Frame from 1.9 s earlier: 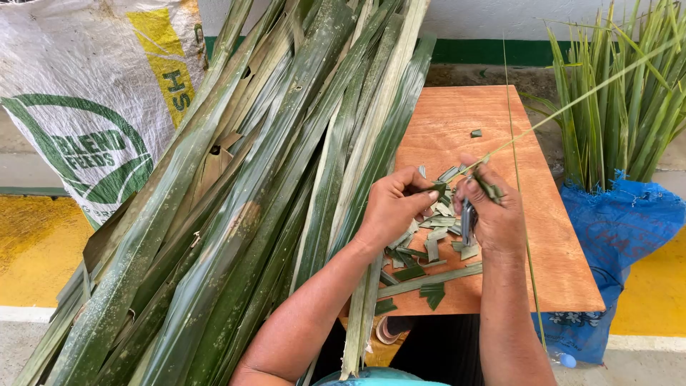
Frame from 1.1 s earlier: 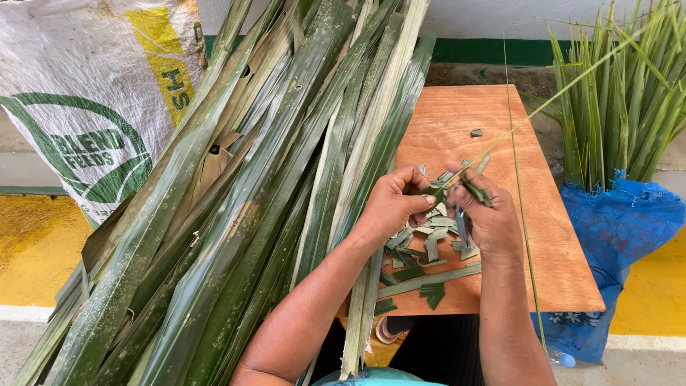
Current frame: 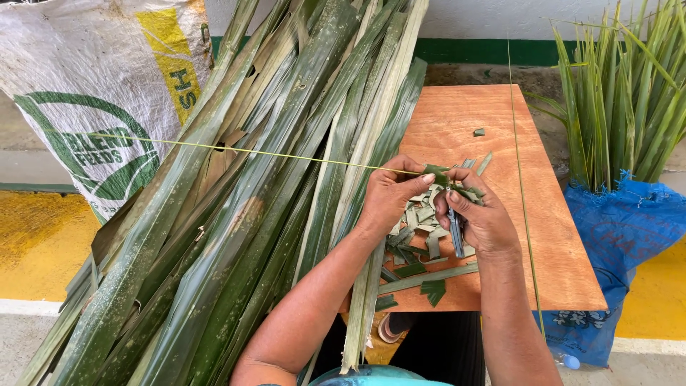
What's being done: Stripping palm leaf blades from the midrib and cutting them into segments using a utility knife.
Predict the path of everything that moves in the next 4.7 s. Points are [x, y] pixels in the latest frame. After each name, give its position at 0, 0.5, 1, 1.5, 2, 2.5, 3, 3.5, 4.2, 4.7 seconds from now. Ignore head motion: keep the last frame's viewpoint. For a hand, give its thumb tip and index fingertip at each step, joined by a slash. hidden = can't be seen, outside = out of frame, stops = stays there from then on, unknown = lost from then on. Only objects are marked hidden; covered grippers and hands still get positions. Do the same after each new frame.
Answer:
thin palm midrib: [252, 151] [266, 204] [260, 232] [274, 272] [300, 279] [332, 282] [267, 274] [336, 286] [357, 289] [331, 288]
left hand: [432, 177]/[424, 177] [435, 175]/[435, 169] [432, 176]/[432, 171] [440, 185]/[437, 179] [444, 190]/[443, 182] [450, 197]/[445, 188] [436, 188]/[435, 182] [428, 193]/[438, 180] [433, 202]/[448, 191] [430, 199]/[441, 190]
right hand: [452, 190]/[446, 175] [461, 186]/[450, 168] [464, 187]/[454, 163] [445, 195]/[451, 156] [444, 201]/[461, 152] [454, 190]/[459, 154] [464, 180]/[462, 157] [445, 200]/[456, 155] [453, 194]/[461, 157] [464, 185]/[461, 163]

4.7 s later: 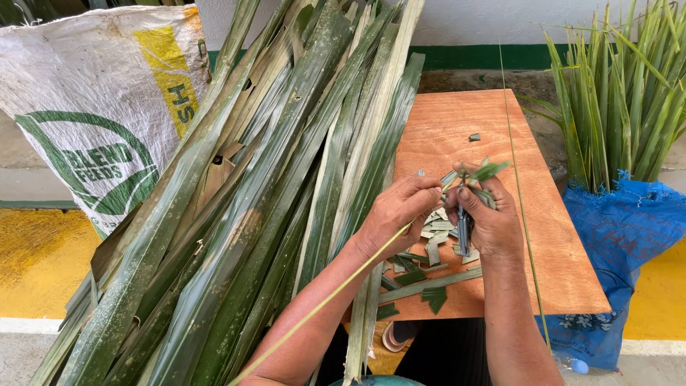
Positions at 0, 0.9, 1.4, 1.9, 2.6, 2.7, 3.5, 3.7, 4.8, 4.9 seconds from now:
thin palm midrib: [332, 295] [239, 216] [244, 236] [291, 227] [265, 271] [265, 268] [234, 234] [261, 220] [232, 227] [232, 229]
left hand: [428, 204]/[438, 194] [413, 178]/[418, 176] [422, 187]/[425, 182] [426, 187]/[427, 183] [433, 196]/[429, 190] [434, 197]/[430, 193] [427, 190]/[430, 188] stops
right hand: [461, 189]/[458, 167] [471, 187]/[460, 167] [440, 195]/[447, 168] [437, 201]/[447, 164] [443, 197]/[451, 165] [451, 192]/[454, 164] [462, 188]/[457, 164] [451, 194]/[453, 164] [458, 186]/[450, 165] [454, 191]/[448, 167]

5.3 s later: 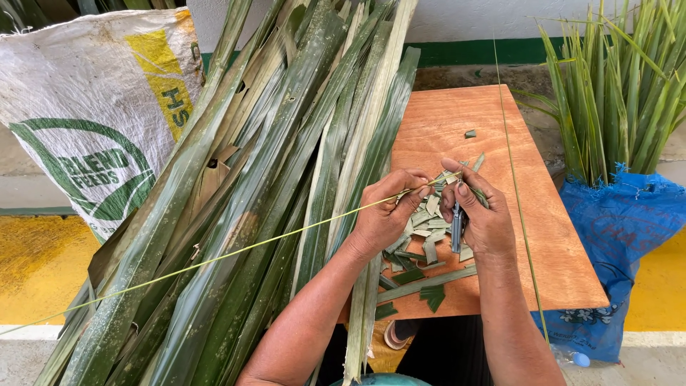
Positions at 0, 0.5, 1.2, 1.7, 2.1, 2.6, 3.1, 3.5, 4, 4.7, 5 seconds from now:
thin palm midrib: [241, 251] [261, 250] [234, 204] [266, 218] [327, 282] [368, 302] [281, 266] [344, 295] [354, 295] [277, 250] [244, 218]
left hand: [428, 192]/[426, 187] [430, 193]/[426, 187] [414, 176]/[415, 181] [419, 180]/[421, 182] [441, 203]/[438, 195] [450, 221]/[444, 209] [430, 189]/[423, 184] [432, 200]/[429, 195] [432, 206]/[434, 201] [423, 187]/[424, 188] [415, 175]/[415, 178]
right hand: [459, 183]/[447, 162] [457, 183]/[446, 164] [444, 188]/[441, 167] [450, 182]/[443, 166] [473, 173]/[449, 166] [473, 171]/[446, 171] [475, 175]/[442, 166] [466, 178]/[439, 167] [468, 178]/[441, 167] [476, 173]/[441, 169] [465, 175]/[435, 168]

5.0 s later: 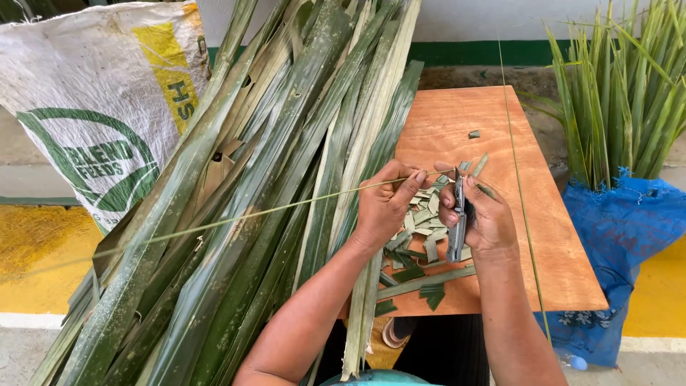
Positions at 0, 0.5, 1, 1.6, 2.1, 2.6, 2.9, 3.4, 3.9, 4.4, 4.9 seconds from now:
grey utility knife: [458, 220] [458, 219] [445, 225] [410, 206] [414, 225] [425, 212] [449, 190] [434, 188] [431, 197] [436, 195] [425, 201]
thin palm midrib: [252, 214] [305, 269] [312, 95] [494, 163] [519, 197] [495, 205] stops
dark green palm leaf: [377, 159] [377, 159] [377, 159] [377, 159] [377, 159] [377, 159] [346, 241] [344, 243] [345, 207] [382, 215] [381, 208]
left hand: [421, 175]/[421, 177] [440, 186]/[439, 186] [411, 159]/[403, 164] [531, 237]/[520, 239] [536, 287]/[528, 292] [528, 228]/[531, 204] [380, 152]/[381, 156] [376, 190]/[375, 184] [382, 133]/[381, 129] [424, 159]/[426, 167] [407, 199]/[412, 193]
right hand: [471, 175]/[441, 168] [468, 173]/[443, 169] [456, 173]/[428, 174] [417, 185]/[397, 187] [418, 186]/[398, 192] [436, 180]/[414, 182] [477, 140]/[451, 143] [454, 139]/[430, 144] [437, 147]/[419, 151] [456, 139]/[440, 143] [421, 154]/[424, 154]

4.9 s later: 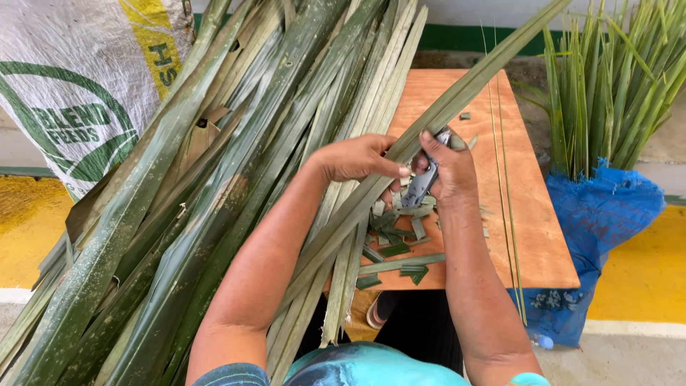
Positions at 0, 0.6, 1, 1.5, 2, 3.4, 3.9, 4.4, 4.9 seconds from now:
grey utility knife: [423, 180] [443, 176] [436, 188] [439, 193] [445, 194] [445, 198] [447, 195] hidden hidden
dark green palm leaf: [391, 166] [427, 160] [397, 172] [384, 176] [388, 183] [415, 161] [416, 161] [416, 167] [413, 171]
left hand: [406, 175]/[410, 171] [413, 193]/[414, 137] [429, 149]/[422, 137] [403, 168]/[414, 153] [395, 189]/[418, 170] [427, 160]/[428, 164] [425, 157]/[428, 164] [425, 162]/[426, 165] [424, 167]/[427, 171]
right hand: [424, 132]/[425, 132] [466, 126]/[461, 129] [443, 137]/[435, 141] [456, 151]/[435, 150] [451, 156]/[442, 152] [435, 171]/[430, 151] [432, 173]/[432, 152] [425, 172]/[436, 155] [427, 169]/[436, 159]

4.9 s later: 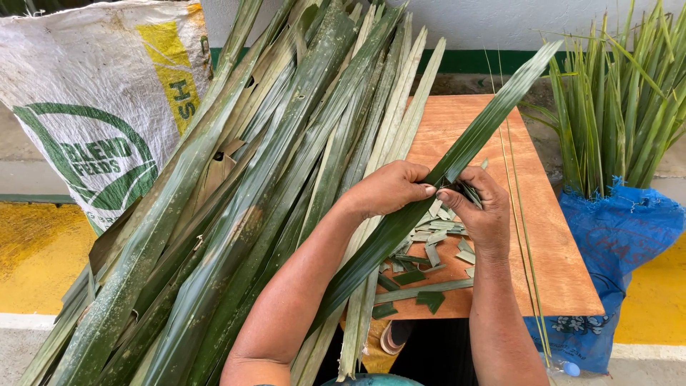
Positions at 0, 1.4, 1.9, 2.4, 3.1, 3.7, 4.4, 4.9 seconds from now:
grey utility knife: hidden [517, 174] [449, 222] [442, 225] [448, 221] [449, 220] [459, 219] [464, 207]
dark green palm leaf: [423, 195] [368, 239] [391, 200] [409, 182] [423, 176] [425, 176] [390, 232] [395, 233]
narrow leaf blade strip: hidden [465, 201] [400, 271] stops
left hand: [434, 190]/[438, 193] [372, 236]/[370, 232] [403, 183]/[405, 178] [413, 183]/[409, 169] [413, 180]/[416, 171] [416, 183]/[419, 169] [429, 183]/[424, 184] [422, 205]/[421, 202]
right hand: [437, 192]/[446, 182] [540, 128]/[551, 120] [436, 180]/[434, 173] [428, 184]/[430, 176] [432, 183]/[433, 173] [435, 182]/[435, 169] [436, 180]/[442, 163] [462, 168]/[466, 153]

